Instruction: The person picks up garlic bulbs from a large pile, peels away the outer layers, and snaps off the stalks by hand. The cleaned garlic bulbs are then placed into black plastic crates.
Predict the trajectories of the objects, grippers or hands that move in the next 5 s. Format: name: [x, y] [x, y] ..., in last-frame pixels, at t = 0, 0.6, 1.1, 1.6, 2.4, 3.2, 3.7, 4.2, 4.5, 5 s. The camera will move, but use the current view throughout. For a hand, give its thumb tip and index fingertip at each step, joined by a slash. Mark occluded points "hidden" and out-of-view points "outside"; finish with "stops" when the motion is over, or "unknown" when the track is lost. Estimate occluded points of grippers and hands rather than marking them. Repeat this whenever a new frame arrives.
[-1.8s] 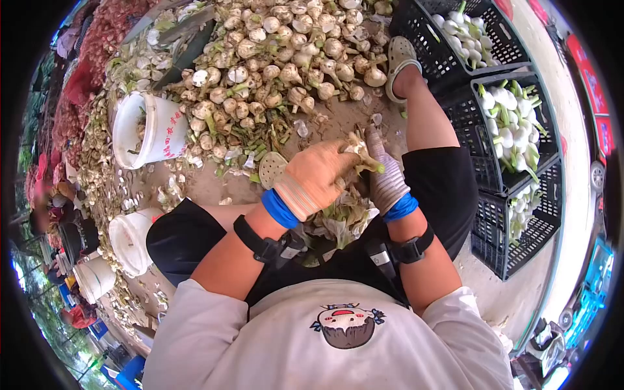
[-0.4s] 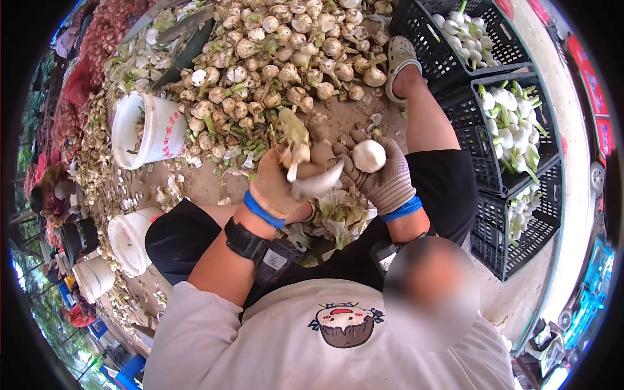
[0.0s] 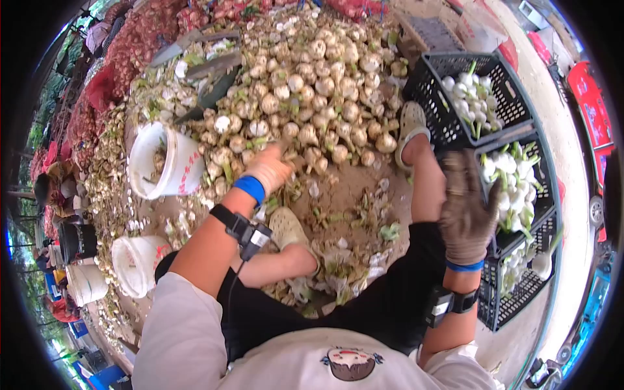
bunch of unpeeled garlic bulbs: hidden [320, 69] [332, 130] [337, 154] [337, 154] hidden hidden hidden hidden hidden
garlic bulb with stalk: hidden hidden hidden [333, 170] [348, 261] [346, 251] [351, 257] [345, 251] [353, 248] [331, 246]
left hand: [304, 162]/[288, 140] [291, 69]/[288, 63] [309, 116]/[309, 103] [322, 179]/[321, 161] [325, 270]/[319, 248] [325, 278]/[323, 261] [297, 240]/[298, 228] [326, 259]/[318, 233] [314, 258]/[316, 242] [317, 269]/[321, 236]
right hand: [494, 180]/[462, 154] [323, 31]/[329, 35] [335, 103]/[342, 94] [324, 179]/[339, 164] [361, 276]/[347, 256] [353, 260]/[341, 244] [362, 233]/[338, 241] [341, 241]/[343, 231] [364, 232]/[354, 228] [337, 233]/[332, 222]

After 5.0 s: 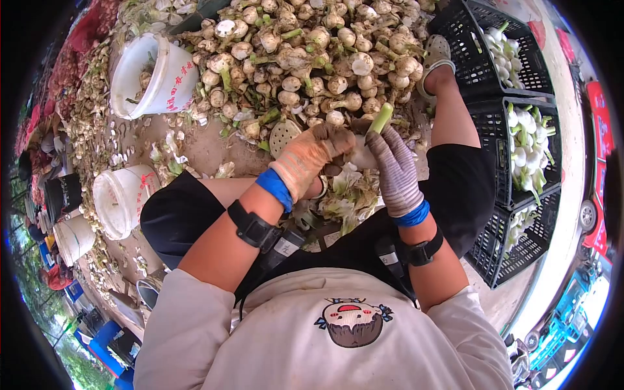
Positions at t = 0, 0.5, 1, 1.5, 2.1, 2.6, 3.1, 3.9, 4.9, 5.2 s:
garlic bulb with stalk: [365, 152] [373, 154] [515, 41] hidden hidden hidden hidden hidden hidden hidden
garlic bulb with stalk: [252, 129] [252, 129] [248, 113] [332, 120] [368, 145] [372, 158] [398, 159] [528, 42] hidden hidden
garlic bulb with stalk: hidden hidden hidden hidden hidden hidden hidden hidden [373, 146] [380, 134]
left hand: [348, 180]/[353, 139] [346, 154]/[350, 143] [266, 126]/[260, 115] [318, 104]/[313, 103] [343, 169]/[343, 156] [327, 163]/[328, 135] [339, 214]/[347, 194] [356, 72]/[363, 52] [351, 131]/[348, 129] [357, 155]/[352, 135]
right hand: [374, 136]/[365, 125] [384, 137]/[370, 129] [474, 97]/[451, 80] [331, 145]/[336, 104] [377, 163]/[370, 135] [395, 131]/[365, 143] [408, 133]/[393, 128] [467, 82]/[446, 81] [379, 151]/[373, 124] [394, 138]/[380, 130]

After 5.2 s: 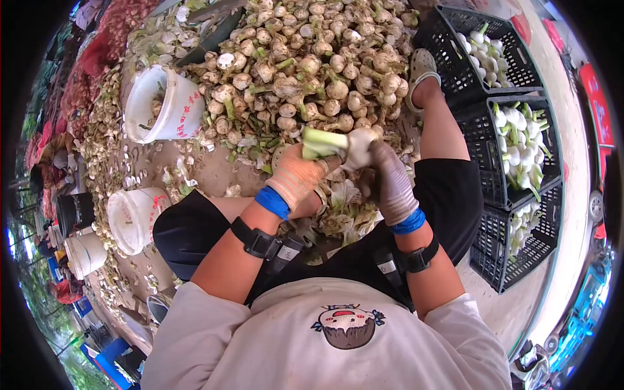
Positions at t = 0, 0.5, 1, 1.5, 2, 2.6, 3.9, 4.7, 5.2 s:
garlic bulb with stalk: [359, 147] [360, 169] [489, 44] hidden hidden hidden hidden hidden hidden
garlic bulb with stalk: hidden hidden hidden [337, 125] [337, 162] [351, 146] hidden hidden hidden
garlic bulb with stalk: hidden hidden hidden hidden hidden hidden [354, 94] [359, 153] [349, 152]
left hand: [341, 168]/[336, 151] [328, 178]/[331, 148] [299, 113]/[290, 81] [333, 113]/[328, 117] [316, 172]/[324, 150] [334, 162]/[326, 145] [341, 120]/[332, 109] [329, 154]/[331, 143] [322, 143]/[323, 133]
right hand: [368, 148]/[360, 144] [372, 138]/[350, 150] [442, 86]/[421, 85] [332, 144]/[343, 108] [331, 178]/[338, 139] [355, 149]/[345, 145] [353, 105]/[364, 79] [377, 133]/[362, 133] [375, 139]/[359, 129]

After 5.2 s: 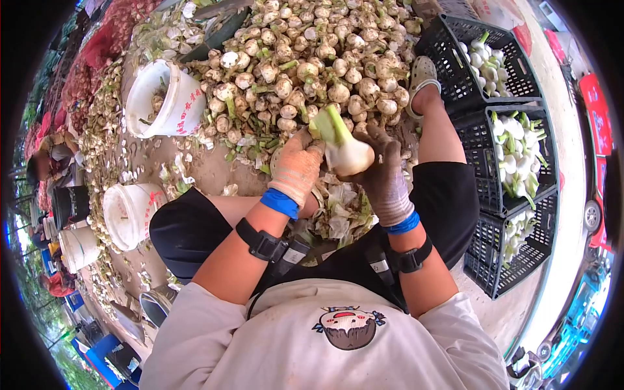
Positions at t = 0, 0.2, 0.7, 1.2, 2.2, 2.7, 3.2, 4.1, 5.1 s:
garlic bulb with stalk: [350, 155] [359, 156] [353, 168] [356, 169] [350, 170] [365, 170] [490, 46] hidden hidden
garlic bulb with stalk: hidden hidden hidden hidden hidden hidden hidden [350, 93] [354, 196]
left hand: [324, 145]/[324, 135] [330, 158]/[335, 143] [312, 141]/[308, 118] [341, 190]/[338, 156] [328, 155]/[328, 131] [299, 149]/[309, 132] [333, 193]/[331, 172] [336, 138]/[323, 108] [319, 208]/[335, 191]
right hand: [377, 143]/[361, 132] [356, 161]/[364, 135] [368, 171]/[357, 150] [343, 191]/[363, 150] [355, 179]/[357, 151] [384, 155]/[365, 147] [405, 87]/[410, 78] [361, 86]/[362, 79] [373, 162]/[367, 154]

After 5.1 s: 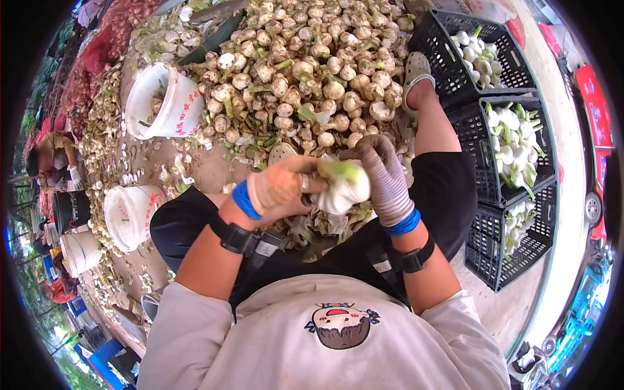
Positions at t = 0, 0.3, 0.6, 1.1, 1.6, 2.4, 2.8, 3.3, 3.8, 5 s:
garlic bulb with stalk: [349, 185] [343, 160] [364, 151] [472, 28] hidden hidden hidden hidden hidden hidden
garlic bulb with stalk: hidden hidden hidden [307, 66] [345, 118] [355, 137] [357, 138] [408, 84] hidden hidden
garlic bulb with stalk: hidden hidden hidden hidden hidden hidden hidden hidden [322, 90] [360, 146]
left hand: [314, 199]/[331, 182] [314, 165]/[326, 144] [331, 200]/[344, 183] [302, 76]/[309, 67] [332, 99]/[333, 101] [314, 118]/[320, 109] [339, 144]/[329, 121] [319, 169]/[325, 149] [314, 97]/[315, 80] [322, 131]/[325, 119]
right hand: [365, 150]/[360, 144] [363, 142]/[340, 151] [375, 127]/[354, 130] [414, 71]/[398, 74] [339, 137]/[349, 98] [369, 120]/[350, 128] [362, 120]/[359, 115] [426, 78]/[407, 76] [350, 90]/[355, 91] [374, 125]/[352, 130]

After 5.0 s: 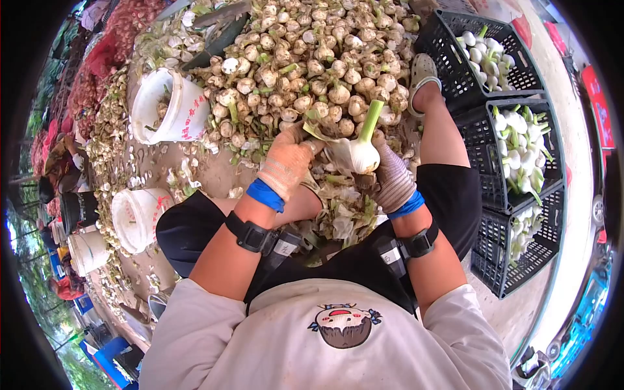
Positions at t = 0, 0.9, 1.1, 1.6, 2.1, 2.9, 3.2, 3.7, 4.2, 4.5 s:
garlic bulb with stalk: [362, 155] [348, 154] [349, 154] [344, 154] [381, 117] hidden hidden hidden hidden hidden
garlic bulb with stalk: hidden hidden hidden hidden hidden [338, 128] [330, 157] [350, 179] [356, 162] [352, 169]
left hand: [323, 140]/[326, 128] [280, 144]/[277, 128] [269, 141]/[269, 132] [325, 167]/[323, 136] [316, 185]/[318, 171] [340, 130]/[329, 128] [325, 162]/[316, 153] [337, 187]/[347, 176] [319, 175]/[316, 149] [343, 182]/[341, 162]
right hand: [377, 133]/[354, 138] [355, 171]/[348, 132] [348, 169]/[347, 132] [335, 171]/[352, 135] [399, 118]/[381, 100] [327, 144]/[342, 106] [321, 173]/[335, 130] [365, 142]/[355, 140] [363, 144]/[353, 145] [355, 152]/[350, 150]

